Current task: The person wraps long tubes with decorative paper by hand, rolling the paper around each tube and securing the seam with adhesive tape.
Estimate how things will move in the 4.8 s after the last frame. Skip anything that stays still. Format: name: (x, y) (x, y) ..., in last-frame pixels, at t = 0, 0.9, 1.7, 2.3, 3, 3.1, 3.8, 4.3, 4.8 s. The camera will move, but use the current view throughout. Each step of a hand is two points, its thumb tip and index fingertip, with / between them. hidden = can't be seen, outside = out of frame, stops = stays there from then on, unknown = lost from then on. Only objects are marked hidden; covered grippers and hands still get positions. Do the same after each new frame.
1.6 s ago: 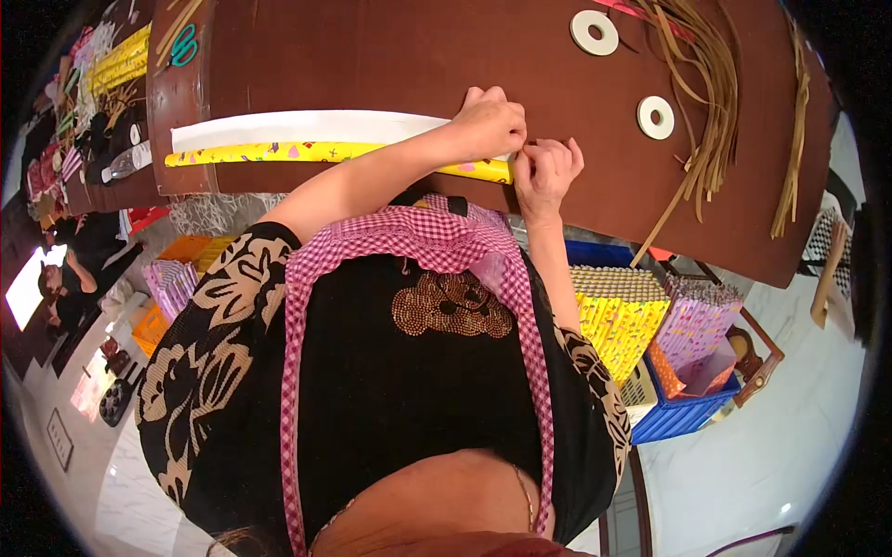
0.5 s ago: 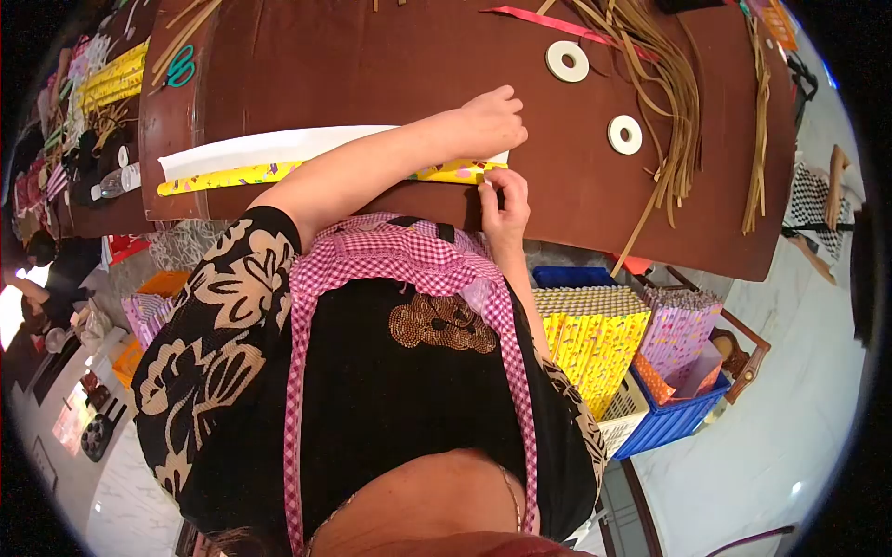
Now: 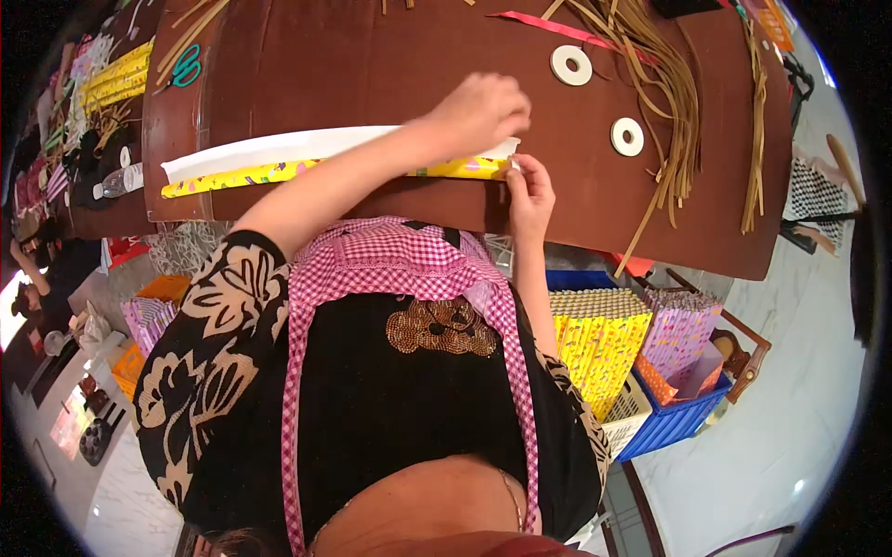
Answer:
tube wrapped in yellow patterned paper: (329, 167) (273, 185) (370, 160) (376, 160) (386, 163) (387, 163) (337, 167) (314, 168) (305, 159)
small, nearly empty tape ring: (516, 164) hidden (602, 122) (613, 138) stops
left hand: (522, 125)/(519, 116) (447, 201)/(470, 186) (426, 142)/(423, 124) (423, 172)/(419, 138) (424, 178)/(420, 138) (422, 178)/(420, 138) (426, 179)/(410, 142) (348, 171)/(332, 154) (335, 162)/(325, 146)
right hand: (511, 171)/(513, 158) (452, 209)/(442, 182) (609, 132)/(603, 122) (436, 159)/(441, 142) (486, 152)/(503, 137) (500, 152)/(516, 139) (463, 179)/(465, 149) (453, 165)/(452, 141) (427, 164)/(418, 126)

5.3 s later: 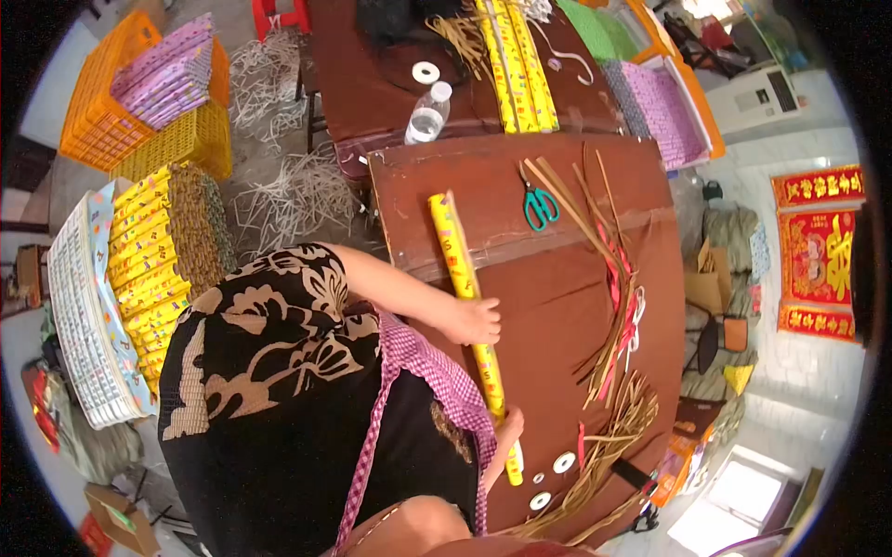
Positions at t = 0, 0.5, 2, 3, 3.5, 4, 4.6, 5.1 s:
tube wrapped in yellow patterned paper: (482, 341) (522, 238) (514, 219) (515, 208) (517, 206) (523, 213) (535, 211) (524, 207)
white tape roll: (564, 462) (564, 462) (564, 462) (564, 462) (564, 462) (564, 462) (564, 462) (573, 441)
left hand: (470, 342)/(488, 339) (518, 248)/(521, 250) (422, 262)/(428, 235) (498, 245)/(512, 234) (506, 245)/(522, 231) (520, 238)/(532, 227) (528, 228)/(538, 222) (522, 225)/(535, 217)
right hand: (488, 414)/(506, 407) (503, 352)/(528, 339) (551, 301)/(575, 284) (532, 293)/(544, 286) (534, 207)/(545, 197) (549, 238)/(553, 236) (532, 292)/(548, 285) (569, 438)/(572, 445)

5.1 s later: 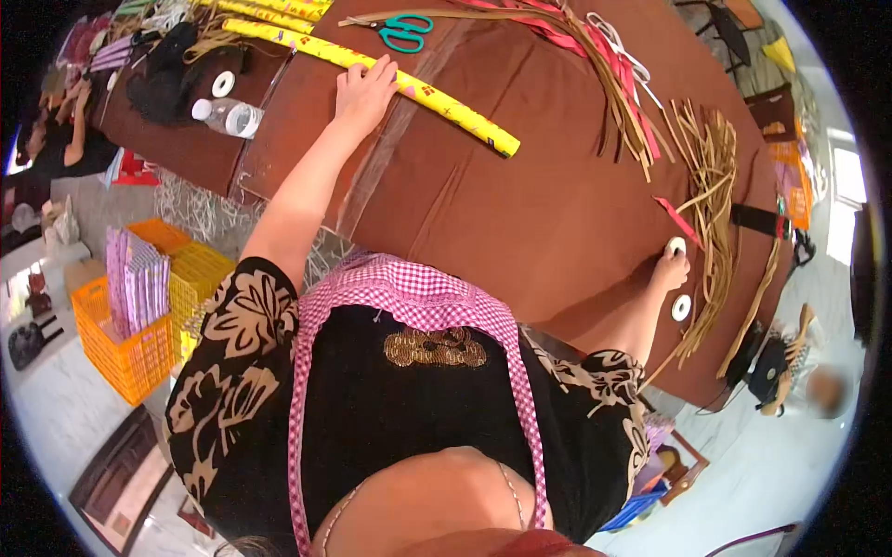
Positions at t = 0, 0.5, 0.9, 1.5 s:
white tape roll: (676, 249) (624, 161) (486, 113) (481, 114)
right hand: (670, 246)/(679, 250) (613, 171)/(624, 167) (489, 131)/(489, 114) (487, 136)/(484, 114)

